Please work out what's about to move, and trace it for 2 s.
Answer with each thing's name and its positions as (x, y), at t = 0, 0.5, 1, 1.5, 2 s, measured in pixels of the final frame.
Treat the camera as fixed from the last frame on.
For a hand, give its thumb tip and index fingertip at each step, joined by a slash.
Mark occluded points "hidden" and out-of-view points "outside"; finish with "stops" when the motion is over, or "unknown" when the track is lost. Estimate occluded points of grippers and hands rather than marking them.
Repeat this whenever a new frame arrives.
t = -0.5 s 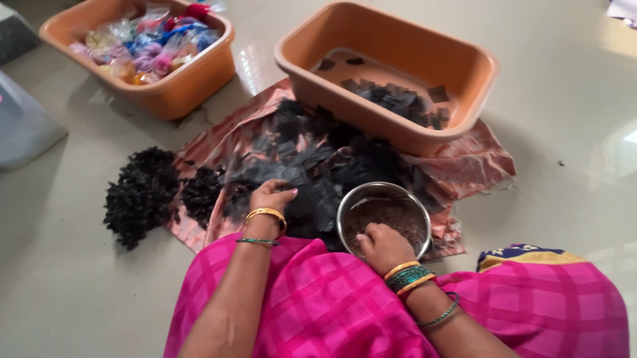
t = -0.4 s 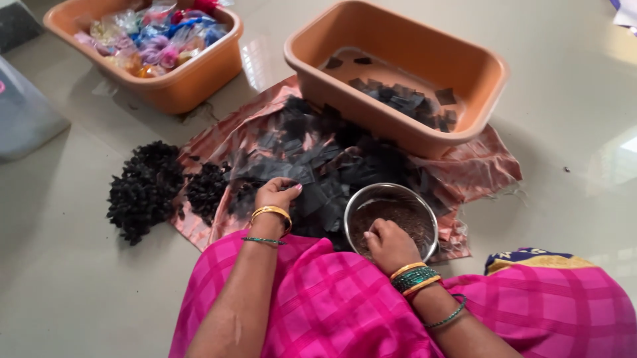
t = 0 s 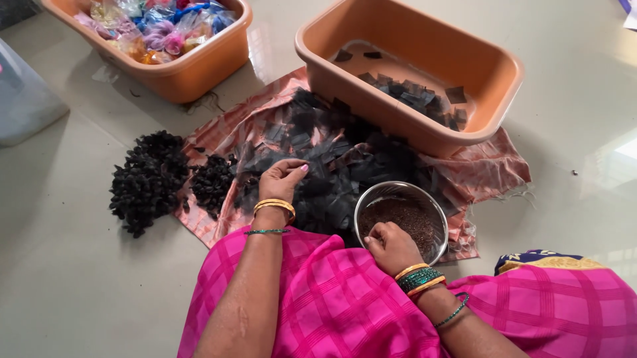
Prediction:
small black sheer fabric square: (303, 167) (312, 168) (317, 176) (311, 184) (302, 177)
left hand: (305, 168)/(304, 162) (309, 174)/(300, 169) (308, 183)/(307, 179) (312, 198)/(309, 196) (294, 191)/(292, 179)
right hand: (368, 239)/(374, 240) (370, 239)/(375, 239) (359, 239)/(360, 232) (376, 218)/(373, 216) (373, 229)/(370, 228)

